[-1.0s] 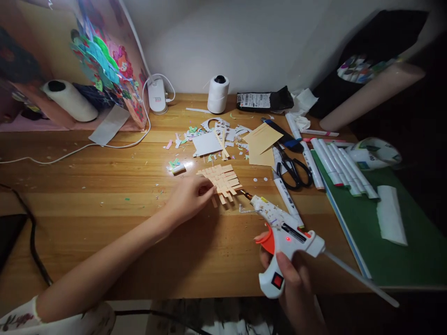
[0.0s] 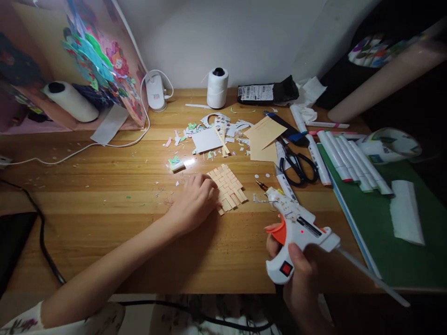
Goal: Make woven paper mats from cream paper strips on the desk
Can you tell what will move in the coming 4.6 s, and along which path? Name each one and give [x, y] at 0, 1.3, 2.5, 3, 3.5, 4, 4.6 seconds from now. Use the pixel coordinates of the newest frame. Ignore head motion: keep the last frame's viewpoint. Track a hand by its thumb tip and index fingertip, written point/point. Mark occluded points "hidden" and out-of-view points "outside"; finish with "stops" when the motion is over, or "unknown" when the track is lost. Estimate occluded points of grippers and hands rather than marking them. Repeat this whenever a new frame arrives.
white and orange hot glue gun: [295, 234] [288, 231] [243, 206] [242, 204] [241, 207] [252, 214] [271, 216]
cream woven paper mat: [225, 187] [218, 175] stops
left hand: [221, 200]/[217, 190] [211, 194]/[212, 188] [206, 179]/[209, 181] [206, 179]/[209, 181] [206, 181]/[210, 183] [208, 181]/[210, 185] [213, 184]/[210, 191]
right hand: [285, 238]/[272, 231] [278, 240]/[264, 236] [235, 213]/[237, 226] [234, 212]/[238, 227] [233, 214]/[238, 229] [245, 222]/[243, 229] [263, 223]/[260, 232]

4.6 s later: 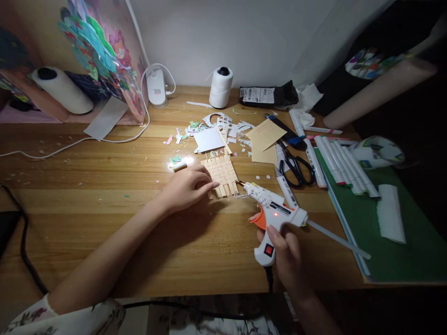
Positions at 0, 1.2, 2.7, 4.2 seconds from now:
white and orange hot glue gun: [273, 217] [275, 217] [253, 205] [295, 221]
left hand: [217, 184]/[213, 191] [221, 182]/[214, 184] [218, 173]/[212, 178] [233, 191]/[228, 182]
right hand: [266, 224]/[262, 232] [267, 224]/[259, 224] [244, 211]/[249, 230] [285, 225]/[278, 223]

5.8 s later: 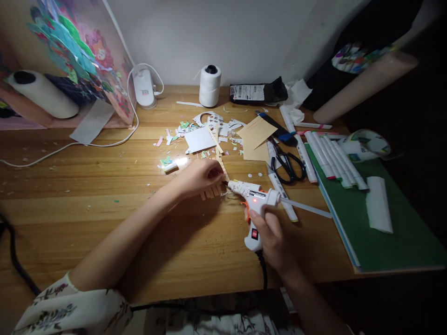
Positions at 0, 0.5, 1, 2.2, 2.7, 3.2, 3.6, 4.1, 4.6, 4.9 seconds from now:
white and orange hot glue gun: [256, 204] [257, 203] [264, 209] [280, 212] [283, 211] [287, 211] [270, 226] [267, 232] [269, 234] [260, 237]
left hand: [225, 176]/[222, 178] [226, 177]/[221, 180] [219, 178]/[218, 179] [222, 182]/[216, 176] [209, 165]/[200, 163] [219, 210]/[211, 196] [210, 202]/[209, 200] [205, 201]/[206, 205] [215, 201]/[210, 201] [215, 194]/[211, 198]
right hand: [249, 210]/[245, 222] [250, 210]/[247, 220] [259, 217]/[255, 217] [273, 217]/[268, 208] [275, 214]/[260, 210] [283, 215]/[265, 213] [262, 231]/[254, 226] [256, 239]/[246, 232] [257, 241]/[246, 236] [251, 244]/[244, 241]

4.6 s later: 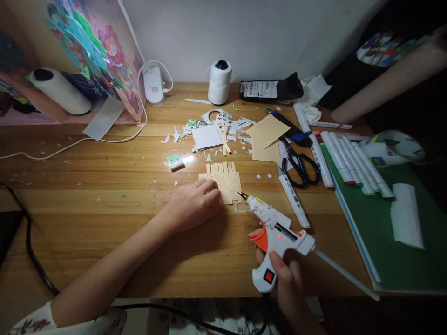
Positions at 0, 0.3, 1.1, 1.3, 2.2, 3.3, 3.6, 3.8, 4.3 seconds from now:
white and orange hot glue gun: [277, 239] [267, 242] [261, 230] [262, 229] [291, 234] [272, 235] [270, 228] stops
left hand: [221, 201]/[215, 201] [221, 194]/[217, 197] [220, 191]/[217, 194] [220, 191]/[217, 194] [221, 196]/[221, 200] [228, 188]/[227, 193] [228, 188]/[228, 193] [227, 187]/[228, 192] [229, 191]/[230, 196]
right hand: [264, 245]/[252, 239] [257, 248]/[249, 244] [255, 237]/[248, 238] [255, 237]/[249, 242] [282, 240]/[277, 233] [266, 243]/[258, 236] [266, 236]/[254, 234] [266, 236]/[257, 235] [265, 235]/[256, 238]

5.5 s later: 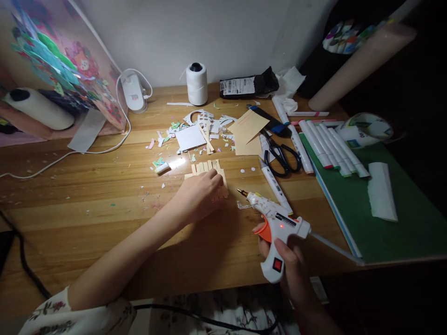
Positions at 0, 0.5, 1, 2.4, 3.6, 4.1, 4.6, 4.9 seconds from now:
white and orange hot glue gun: [279, 228] [282, 226] [263, 226] [268, 227] hidden hidden hidden [290, 230]
cream woven paper mat: [209, 180] [209, 179] [208, 179] [208, 179] [199, 195] [195, 185] [219, 186] [220, 186]
left hand: [225, 199]/[219, 189] [226, 192]/[221, 193] [225, 187]/[221, 189] [224, 189]/[224, 193] [208, 166]/[205, 170] [171, 179]/[173, 188] [195, 201]/[199, 201] [201, 191]/[198, 188]
right hand: [272, 234]/[257, 229] [274, 232]/[262, 229] [256, 234]/[250, 229] [260, 234]/[255, 230] unknown

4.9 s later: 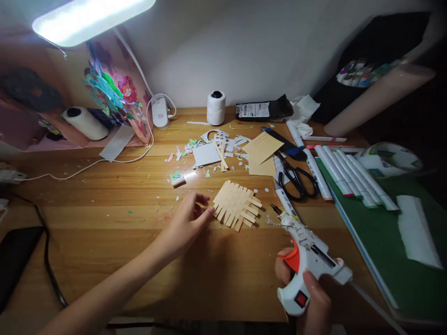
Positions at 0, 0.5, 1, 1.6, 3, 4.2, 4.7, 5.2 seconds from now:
white and orange hot glue gun: [309, 261] [307, 259] [305, 257] [292, 255] [243, 228] [280, 248] hidden hidden
cream woven paper mat: [235, 204] [238, 207] [223, 193] stops
left hand: [216, 207]/[213, 203] [233, 200]/[228, 186] [212, 185]/[206, 179] [209, 204]/[212, 205] [207, 195]/[210, 197] [206, 209]/[207, 210] [206, 207]/[209, 208] [219, 219]/[215, 202]

